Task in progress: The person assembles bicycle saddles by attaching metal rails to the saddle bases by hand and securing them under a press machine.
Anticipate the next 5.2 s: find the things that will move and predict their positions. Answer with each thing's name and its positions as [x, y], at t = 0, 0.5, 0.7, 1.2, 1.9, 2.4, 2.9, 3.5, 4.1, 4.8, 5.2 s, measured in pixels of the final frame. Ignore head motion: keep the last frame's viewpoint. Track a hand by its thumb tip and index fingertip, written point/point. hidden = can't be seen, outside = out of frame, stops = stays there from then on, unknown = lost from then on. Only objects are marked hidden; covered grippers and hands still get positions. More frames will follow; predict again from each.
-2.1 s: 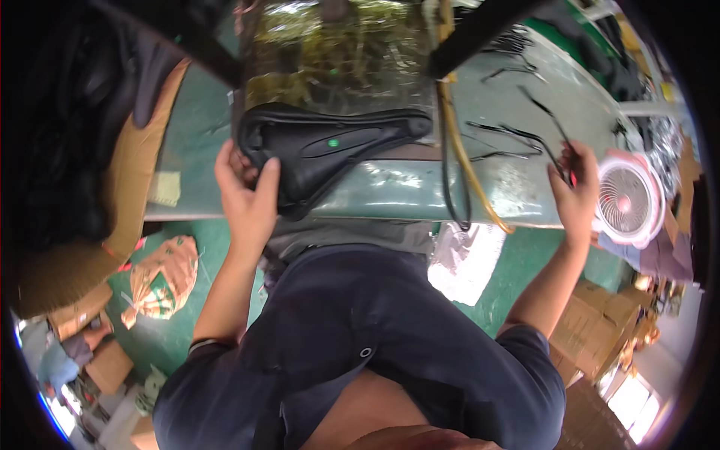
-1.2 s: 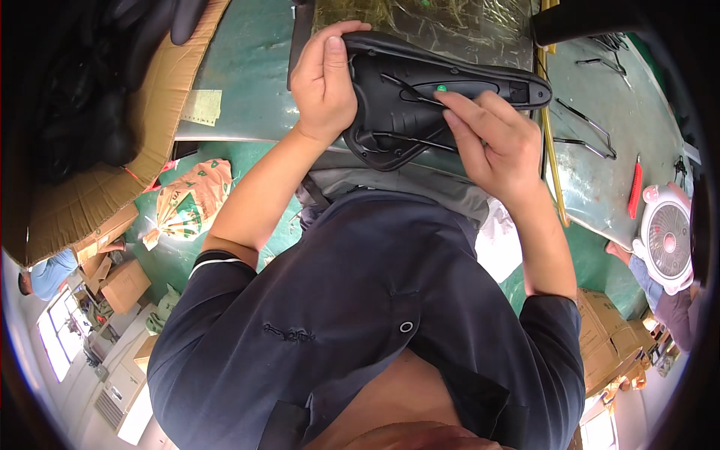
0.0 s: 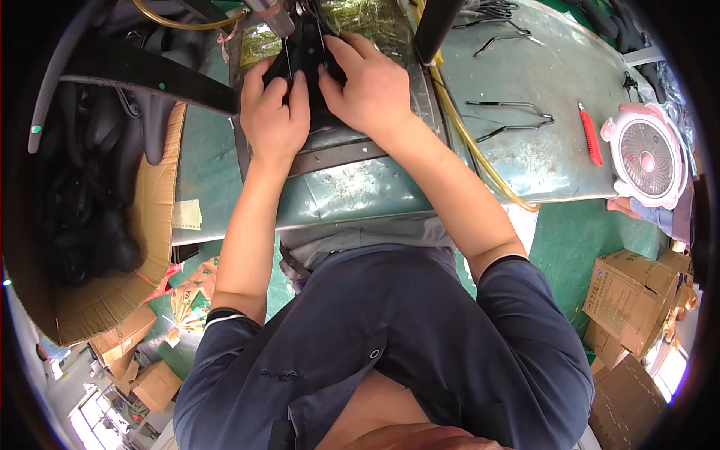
black bicycle saddle with green sticker: [308, 67] [324, 85] [368, 139] outside hidden hidden hidden hidden hidden hidden hidden
black metal saddle rail: [306, 54] [320, 69] hidden hidden hidden hidden hidden hidden hidden hidden hidden
black bicycle saddle: [155, 118] [155, 118] [155, 118] [158, 100] [259, 164] [318, 170] [335, 158] [331, 164] [327, 133] [309, 68] [317, 90]
black metal saddle rail: [512, 118] [512, 118] [512, 118] [512, 118] [516, 93] [395, 165] [346, 171] [331, 177] [327, 131] [308, 49] [314, 72]
left hand: [300, 75]/[288, 86] [302, 89]/[282, 65] [323, 129]/[325, 99] [168, 114]/[139, 114] [298, 201]/[323, 190] [297, 144]/[273, 120] [259, 132]/[268, 120] [260, 131]/[279, 122] [311, 141]/[270, 117] [300, 75]/[289, 78] [308, 85]/[281, 64]
right hand: [321, 72]/[327, 39] [358, 73]/[361, 32] [409, 107]/[393, 60] outside/[531, 4] [520, 120]/[531, 97] [412, 155]/[408, 138] [359, 163]/[355, 154] [340, 162]/[336, 154] [328, 93]/[345, 39] [312, 64]/[334, 36] [336, 58]/[358, 22]

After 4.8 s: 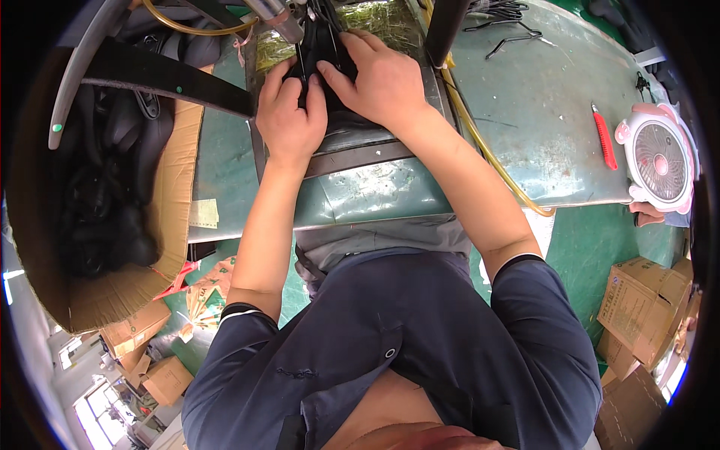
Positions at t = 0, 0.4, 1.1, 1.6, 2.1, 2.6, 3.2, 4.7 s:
black bicycle saddle: [321, 73] [330, 94] outside hidden hidden hidden hidden hidden
black metal saddle rail: [319, 54] [327, 76] hidden hidden hidden hidden hidden hidden
bunch of black metal rails: [495, 11] [495, 11] [495, 11] outside [514, 67] [510, 72] [505, 77] [500, 76]
black bicycle saddle: hidden hidden hidden hidden [119, 82] [119, 82] [119, 82] [142, 147]
left hand: [313, 79]/[302, 83] [321, 89]/[294, 70] [216, 157]/[212, 143] [205, 134]/[199, 132] [173, 32]/[164, 29] outside [172, 77]/[153, 69] [188, 168]/[179, 168]
right hand: [324, 69]/[344, 41] [346, 63]/[366, 27] [552, 17]/[549, 23] outside [507, 42]/[523, 58] [531, 83]/[546, 88] [506, 53]/[517, 60] [526, 97]/[522, 54]

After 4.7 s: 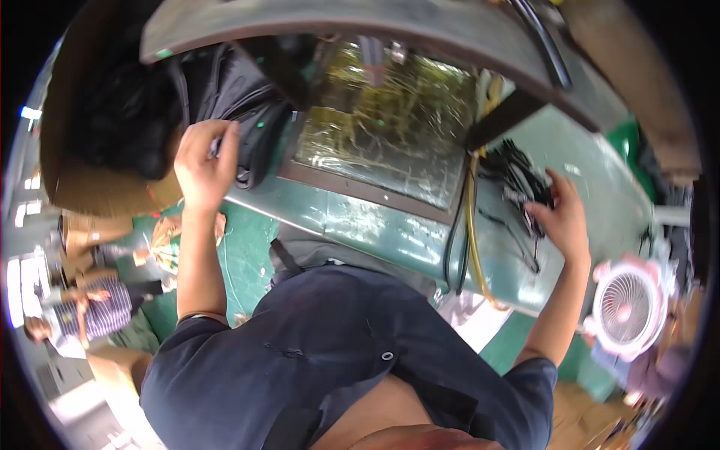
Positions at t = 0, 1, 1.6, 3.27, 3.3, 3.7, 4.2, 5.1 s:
black bicycle saddle with green sticker: [257, 137] [260, 146] [350, 191] [346, 197] [348, 194] [377, 156] [378, 135] [374, 130]
black metal saddle rail: hidden [490, 205] [367, 209] [341, 198] [343, 196] [380, 147] [384, 117] [377, 113]
black bicycle saddle: [236, 84] [246, 102] stops
left hand: [229, 129]/[222, 125] [228, 139]/[215, 133] [325, 153]/[319, 134] [310, 151]/[318, 141] [313, 153]/[317, 138] [355, 165]/[337, 137] [369, 140]/[351, 139] [364, 118]/[352, 92]
right hand: [529, 207]/[546, 170] [477, 231]/[498, 198] [388, 207]/[385, 193] [348, 190]/[347, 182] [349, 187]/[349, 178] [378, 163]/[412, 139] [379, 142]/[394, 148] [413, 139]/[438, 108]

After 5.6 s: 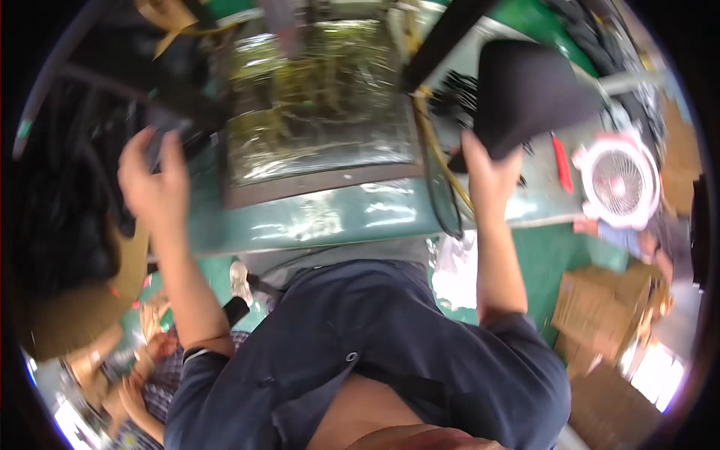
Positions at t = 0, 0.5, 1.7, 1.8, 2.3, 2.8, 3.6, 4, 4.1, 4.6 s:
black bicycle saddle: [180, 129] [195, 187] [342, 182] [339, 182] [337, 188] [326, 190] [349, 234] [341, 191] [337, 192] [308, 162]
black metal saddle rail: [491, 164] [489, 161] [351, 189] [347, 190] [339, 197] [333, 176] [336, 179] [337, 181] [332, 181] [311, 151]
left hand: [176, 133]/[152, 129] [169, 193]/[174, 196] [273, 143]/[282, 129] [269, 143]/[280, 129] [267, 145]/[283, 134] [304, 159]/[297, 135] [348, 212]/[322, 209] [319, 168]/[301, 170] [316, 167]/[298, 170] [273, 200]/[245, 189]
right hand: [466, 129]/[481, 114] [512, 170]/[518, 141] [362, 217]/[361, 166] [359, 222]/[358, 172] [346, 188]/[343, 175] [339, 173]/[332, 157] [344, 194]/[322, 166] [317, 153]/[314, 139] [314, 152]/[314, 140] [329, 161]/[338, 94]

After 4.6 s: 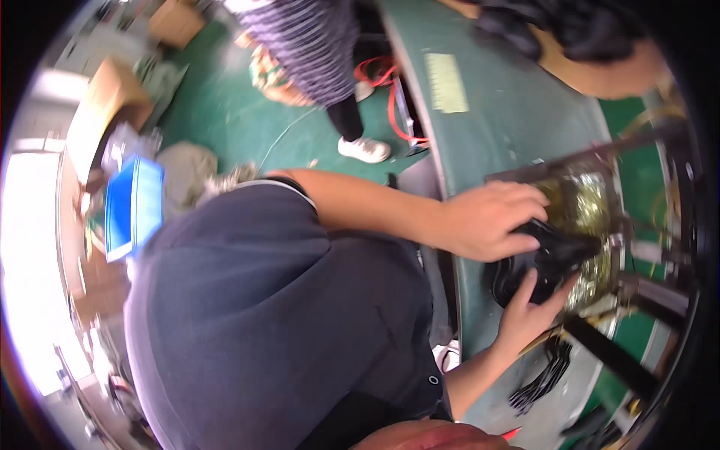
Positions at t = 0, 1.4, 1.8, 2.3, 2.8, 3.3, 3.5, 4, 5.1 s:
black bicycle saddle: [540, 261] [571, 254] [562, 255] [547, 356] [607, 393] hidden hidden hidden hidden
black bicycle saddle with green sticker: [509, 32] [509, 32] [509, 32] [509, 32] [509, 32] [517, 32] [484, 79] [458, 116] [510, 265]
black metal saddle rail: hidden hidden hidden hidden hidden hidden hidden [551, 398] [506, 271]
left hand: [520, 238]/[523, 211] [574, 243]/[570, 231] [558, 244]/[576, 227] [511, 263]/[511, 262] [467, 100]/[468, 72] [504, 43]/[517, 19] [466, 48]/[464, 21] [432, 91]/[449, 66] [537, 202]/[541, 209]
right hand: [535, 272]/[575, 272] [574, 254]/[595, 270] [574, 271]/[590, 273] [541, 329]/[556, 329] [579, 411]/[582, 399] [527, 379]/[552, 384] [524, 388]/[548, 388] [528, 403]/[543, 410] [514, 283]/[526, 270]

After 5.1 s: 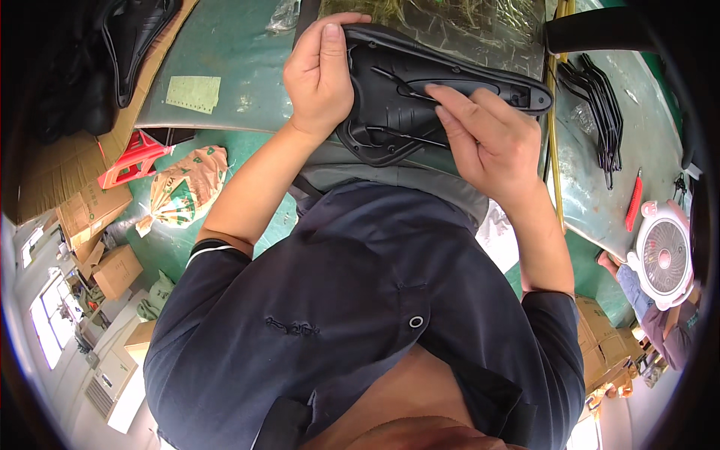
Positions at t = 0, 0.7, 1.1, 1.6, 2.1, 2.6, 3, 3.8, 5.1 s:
black bicycle saddle with green sticker: [419, 96] [409, 100] [431, 54] outside [463, 28] hidden hidden hidden hidden
black metal saddle rail: [419, 112] [407, 102] [431, 44] outside hidden hidden hidden hidden hidden
black bicycle saddle: [135, 36] [135, 36] [135, 36] [135, 36] [135, 36] [135, 36] [135, 36] [141, 24] [420, 97]
left hand: [336, 25]/[357, 17] [339, 29]/[362, 24] [394, 51]/[388, 28] outside [420, 15]/outside [258, 73]/[252, 60] [187, 210]/[184, 213] [136, 40]/[111, 48] [368, 30]/[371, 12]
right hand: [445, 105]/[432, 83] [421, 90]/[406, 75] [452, 32]/outside outside [518, 64]/[533, 9] [607, 69]/[603, 61] [594, 25]/[602, 27] [605, 152]/[627, 134] [473, 126]/[470, 105]

